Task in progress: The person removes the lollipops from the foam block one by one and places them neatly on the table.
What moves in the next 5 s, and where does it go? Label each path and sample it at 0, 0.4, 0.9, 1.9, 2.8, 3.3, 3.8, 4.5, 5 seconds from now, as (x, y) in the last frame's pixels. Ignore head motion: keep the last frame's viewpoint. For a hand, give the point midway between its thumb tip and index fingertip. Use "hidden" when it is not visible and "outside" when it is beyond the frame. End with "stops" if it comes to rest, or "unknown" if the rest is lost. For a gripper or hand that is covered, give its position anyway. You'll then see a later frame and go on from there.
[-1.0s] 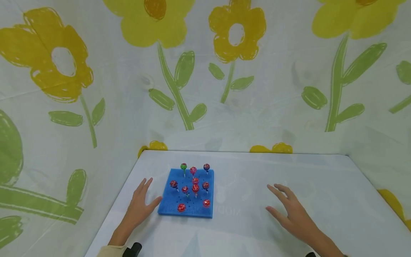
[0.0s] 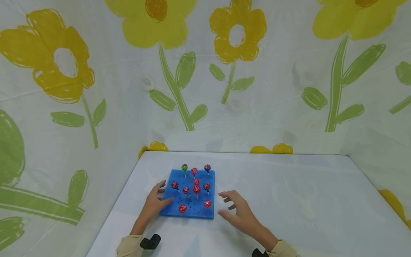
pink lollipop: (207, 203) (207, 203) (205, 202) (209, 192) (223, 177) (227, 170) (228, 167) stops
right hand: (216, 204) (205, 206) (201, 204) (206, 192) (220, 177) (224, 169) (226, 166) stops

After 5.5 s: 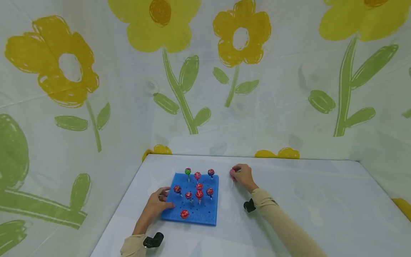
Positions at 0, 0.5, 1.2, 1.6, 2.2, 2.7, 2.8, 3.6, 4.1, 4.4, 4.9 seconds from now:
right hand: (230, 172) (231, 172) (233, 169) (229, 170) (220, 179) (214, 186) (211, 188) (206, 193) (206, 193) (206, 193) (209, 188)

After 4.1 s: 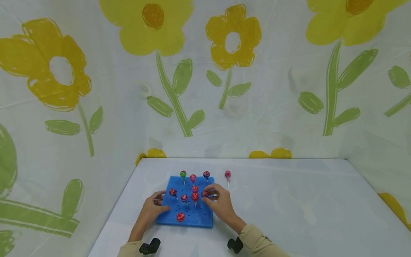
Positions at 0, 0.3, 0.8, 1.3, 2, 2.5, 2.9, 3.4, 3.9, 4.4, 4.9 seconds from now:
purple lollipop: (205, 194) (205, 194) (207, 189) (213, 182) (226, 176) (231, 172) (236, 171) (239, 170) stops
right hand: (202, 195) (202, 195) (205, 189) (211, 183) (225, 177) (230, 174) (234, 171) (237, 169) (237, 168) (237, 169) (237, 171)

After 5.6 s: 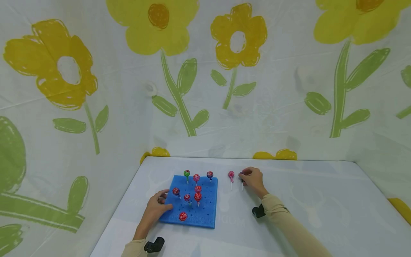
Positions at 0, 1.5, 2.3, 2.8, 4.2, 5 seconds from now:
right hand: (240, 175) (242, 176) (235, 170) (224, 170) (207, 175) (208, 173)

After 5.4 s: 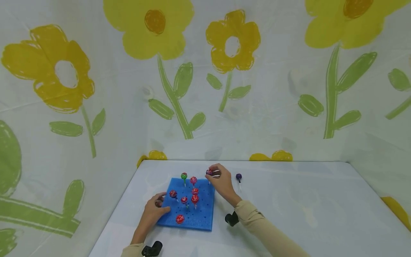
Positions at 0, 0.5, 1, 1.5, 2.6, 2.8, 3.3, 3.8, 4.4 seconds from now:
purple lollipop: (209, 172) (213, 169) (220, 167) (228, 165) (246, 167) (248, 168) (250, 170) (251, 173) (250, 175)
right hand: (207, 172) (210, 170) (217, 167) (225, 165) (243, 166) (245, 167) (248, 168) (249, 170) (248, 174)

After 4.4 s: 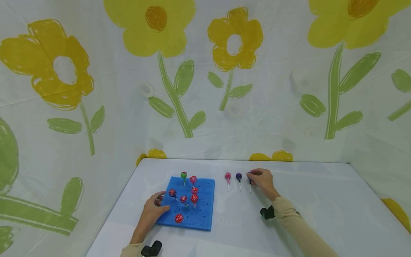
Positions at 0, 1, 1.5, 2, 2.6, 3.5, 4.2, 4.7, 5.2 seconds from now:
right hand: (248, 174) (248, 177) (249, 176) (249, 173) (241, 173) (218, 188) (201, 201) (191, 211) (181, 218)

